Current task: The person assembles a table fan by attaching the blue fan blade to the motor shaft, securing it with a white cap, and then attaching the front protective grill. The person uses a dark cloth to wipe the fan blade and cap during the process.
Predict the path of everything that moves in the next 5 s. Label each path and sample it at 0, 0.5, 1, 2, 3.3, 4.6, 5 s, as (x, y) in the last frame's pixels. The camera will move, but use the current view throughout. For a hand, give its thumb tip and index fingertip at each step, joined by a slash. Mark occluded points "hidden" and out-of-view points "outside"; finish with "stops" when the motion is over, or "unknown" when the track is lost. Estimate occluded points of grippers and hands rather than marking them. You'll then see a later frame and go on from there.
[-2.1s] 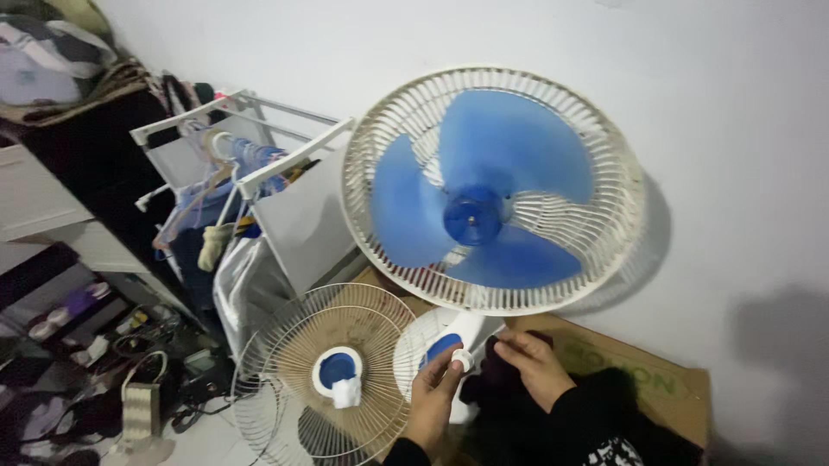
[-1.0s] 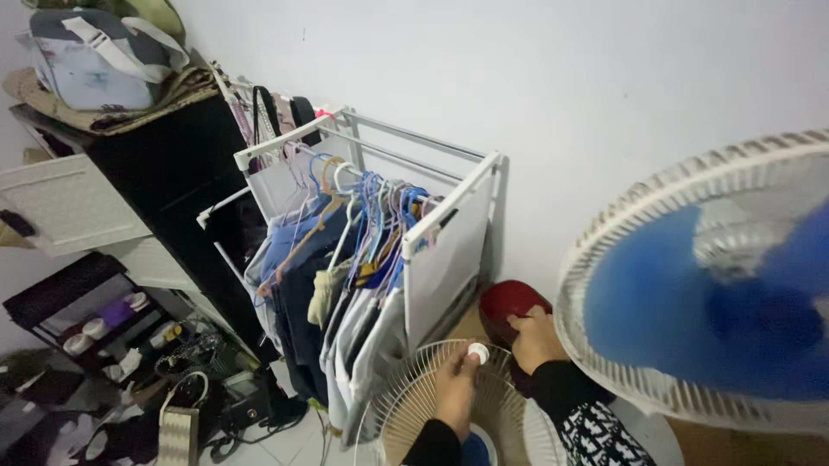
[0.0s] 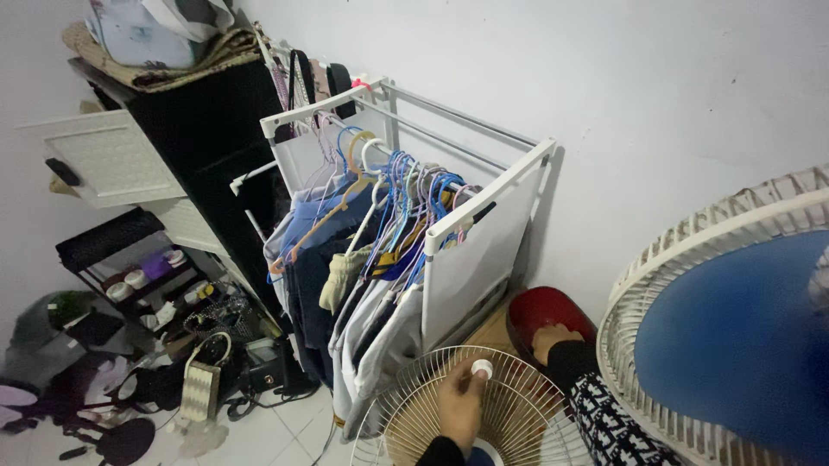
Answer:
small white cap: (482, 370) (488, 361) (527, 425) outside outside outside outside
dark purple cloth: (538, 378) (534, 369) (616, 450) outside outside outside outside
left hand: (485, 370)/(483, 358) (486, 363)/(484, 350) (525, 431)/(523, 412) outside outside outside outside
right hand: (547, 339)/(534, 332) (546, 353)/(525, 328) outside/(564, 428) outside outside outside outside

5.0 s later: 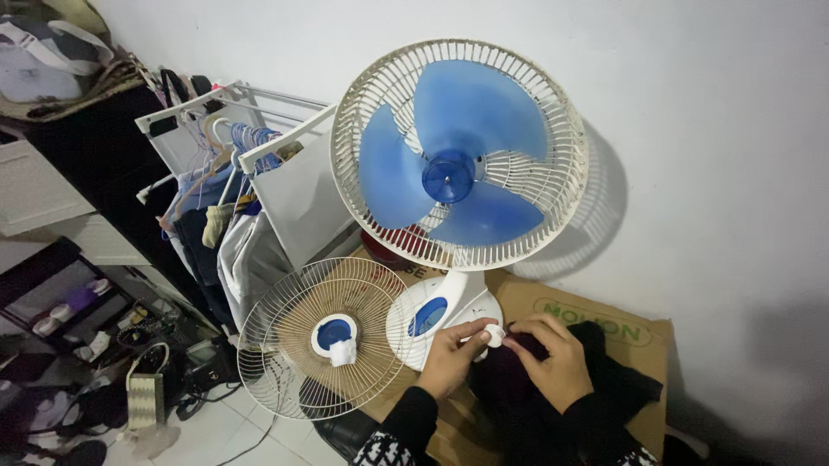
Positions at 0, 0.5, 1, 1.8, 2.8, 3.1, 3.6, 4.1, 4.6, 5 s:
left hand: (488, 336)/(496, 326) (490, 339)/(500, 333) (493, 336)/(503, 331) (493, 334)/(504, 331) (493, 333)/(502, 328) (492, 335)/(501, 331) (497, 336)/(501, 322) (506, 346)/(504, 317) (495, 331)/(500, 314) (507, 348)/(509, 317)
right hand: (509, 345)/(514, 329) (506, 353)/(504, 336) (511, 357)/(507, 340) (510, 351)/(513, 334) (511, 345)/(514, 329) (509, 348)/(510, 332) (515, 345)/(510, 319) (520, 341)/(521, 324) (531, 328)/(531, 316) (519, 355)/(503, 328)

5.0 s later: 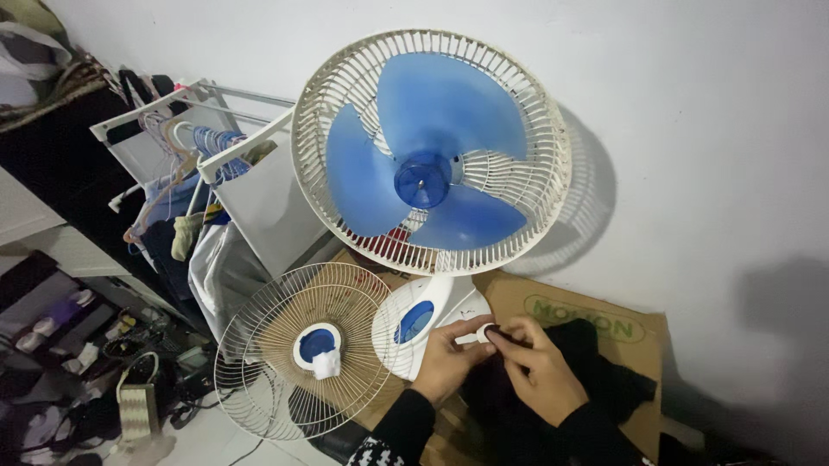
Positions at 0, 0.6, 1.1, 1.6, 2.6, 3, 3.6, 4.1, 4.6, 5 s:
small white cap: (487, 333) (474, 333) (467, 331) (474, 322) (493, 339) (478, 322) (487, 324) (483, 326) (499, 344) (489, 335)
dark purple cloth: (497, 371) (520, 371) (527, 373) (546, 362) (499, 359) (520, 334) (508, 340) (526, 336) (515, 362) (507, 364)
left hand: (493, 349)/(495, 317) (479, 348)/(476, 321) (463, 330)/(471, 314) (465, 327)/(474, 311) (489, 341)/(498, 335) (473, 325)/(481, 307) (487, 336)/(489, 313) (484, 340)/(478, 318) (497, 355)/(502, 333) (490, 347)/(494, 320)
right hand: (505, 356)/(488, 330) (547, 346)/(574, 328) (568, 433)/(563, 348) (577, 323)/(584, 326) (502, 314)/(505, 316) (530, 305)/(531, 284) (499, 341)/(501, 316) (543, 298)/(529, 300) (510, 320)/(510, 323) (495, 333)/(491, 327)

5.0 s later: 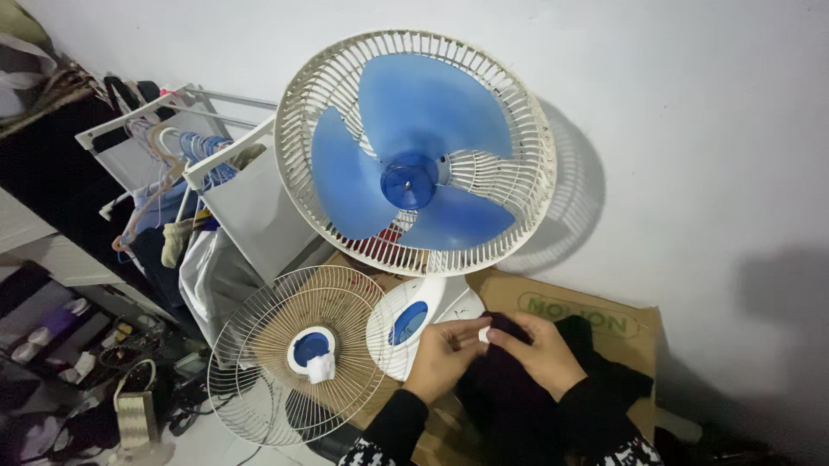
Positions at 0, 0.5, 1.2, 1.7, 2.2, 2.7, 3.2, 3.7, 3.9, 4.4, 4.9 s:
small white cap: (484, 335) (469, 319) (474, 330) (481, 333) (478, 314) (470, 317) (478, 319) (473, 326) (470, 325) stops
dark purple cloth: (503, 364) (508, 349) (506, 355) (500, 353) (507, 348) (505, 355) (500, 355) (490, 367) (483, 364) (472, 368) (487, 348)
left hand: (485, 347)/(489, 320) (467, 332)/(458, 304) (461, 321)/(478, 324) (472, 322)/(487, 333) (461, 314)/(487, 314) (460, 312)/(478, 313) (476, 327)/(474, 317) (478, 340)/(478, 310) (459, 322)/(472, 315) (469, 327)/(483, 321) (450, 322)/(457, 323)
right hand: (490, 333)/(486, 327) (504, 318)/(506, 292) (509, 323)/(520, 309) (494, 331)/(500, 314) (500, 323)/(504, 307) (502, 319)/(509, 304) (495, 325)/(497, 309) (484, 329)/(476, 302) (475, 341)/(471, 306) (482, 343)/(473, 318) (475, 324)/(483, 307)

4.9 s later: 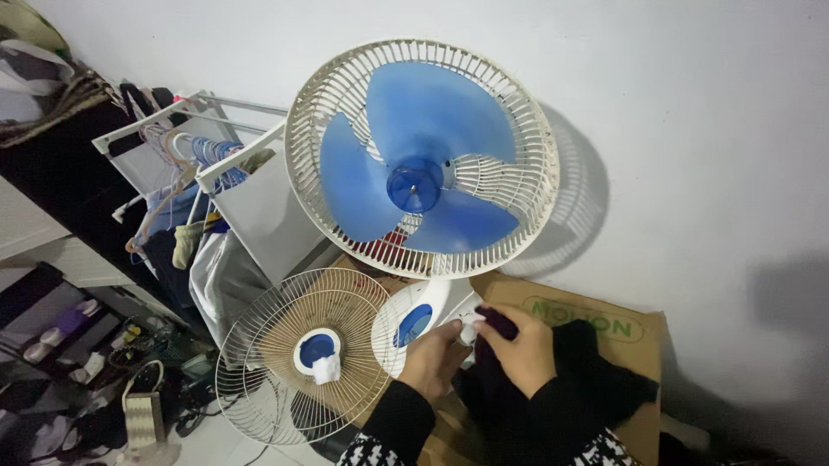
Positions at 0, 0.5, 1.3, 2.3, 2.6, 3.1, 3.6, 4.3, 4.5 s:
small white cap: (469, 328) (467, 328) (464, 328) (468, 326) (525, 324) (521, 369) (553, 359) hidden hidden
dark purple cloth: (490, 351) (471, 365) (476, 361) (502, 344) stops
black cloth: (593, 375) (593, 375) (593, 375) (593, 375) (593, 375) (593, 375) (593, 369) (575, 357) (563, 361)
left hand: (453, 325)/(461, 326) (461, 323)/(468, 322) (454, 319)/(461, 316) (467, 331)/(464, 311) (450, 348)/(446, 354) (516, 368)/(523, 364) (550, 360)/(554, 356) (542, 326)/(557, 323) (532, 330)/(549, 330)
right hand: (478, 326)/(485, 309) (472, 345)/(471, 330) (479, 341)/(484, 328) (466, 344)/(466, 313) (517, 334)/(529, 312) (544, 388)/(561, 352) (607, 389)/(628, 355) (558, 341)/(568, 338) (547, 347)/(556, 325)

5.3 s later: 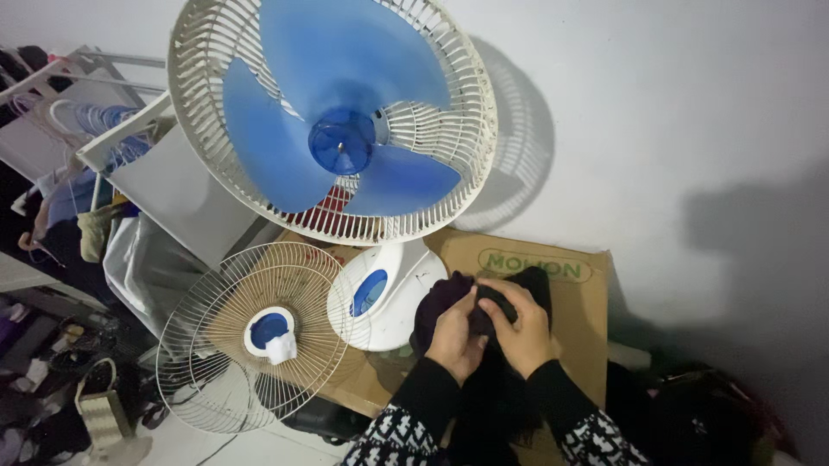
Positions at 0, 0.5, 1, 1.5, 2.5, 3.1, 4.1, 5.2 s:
small white cap: hidden (488, 301) (487, 308) (470, 303) (442, 295) (430, 296) (451, 331) (451, 326)
black cloth: (497, 330) (508, 331) (502, 338) (496, 346) (491, 372) (491, 372) (472, 380) (466, 378)
left hand: (471, 290)/(484, 292) (475, 299)/(488, 294) (474, 307)/(490, 301) (471, 316)/(474, 290) (426, 302)/(436, 286) (385, 290)/(402, 297) (413, 328)/(418, 313) (438, 331)/(437, 320)
right hand: (483, 302)/(484, 281) (521, 285)/(516, 275) (503, 276)/(514, 279) (482, 315)/(481, 283) (442, 314)/(439, 283) (430, 313)/(451, 271) (453, 348)/(452, 322) (452, 342)/(447, 312)

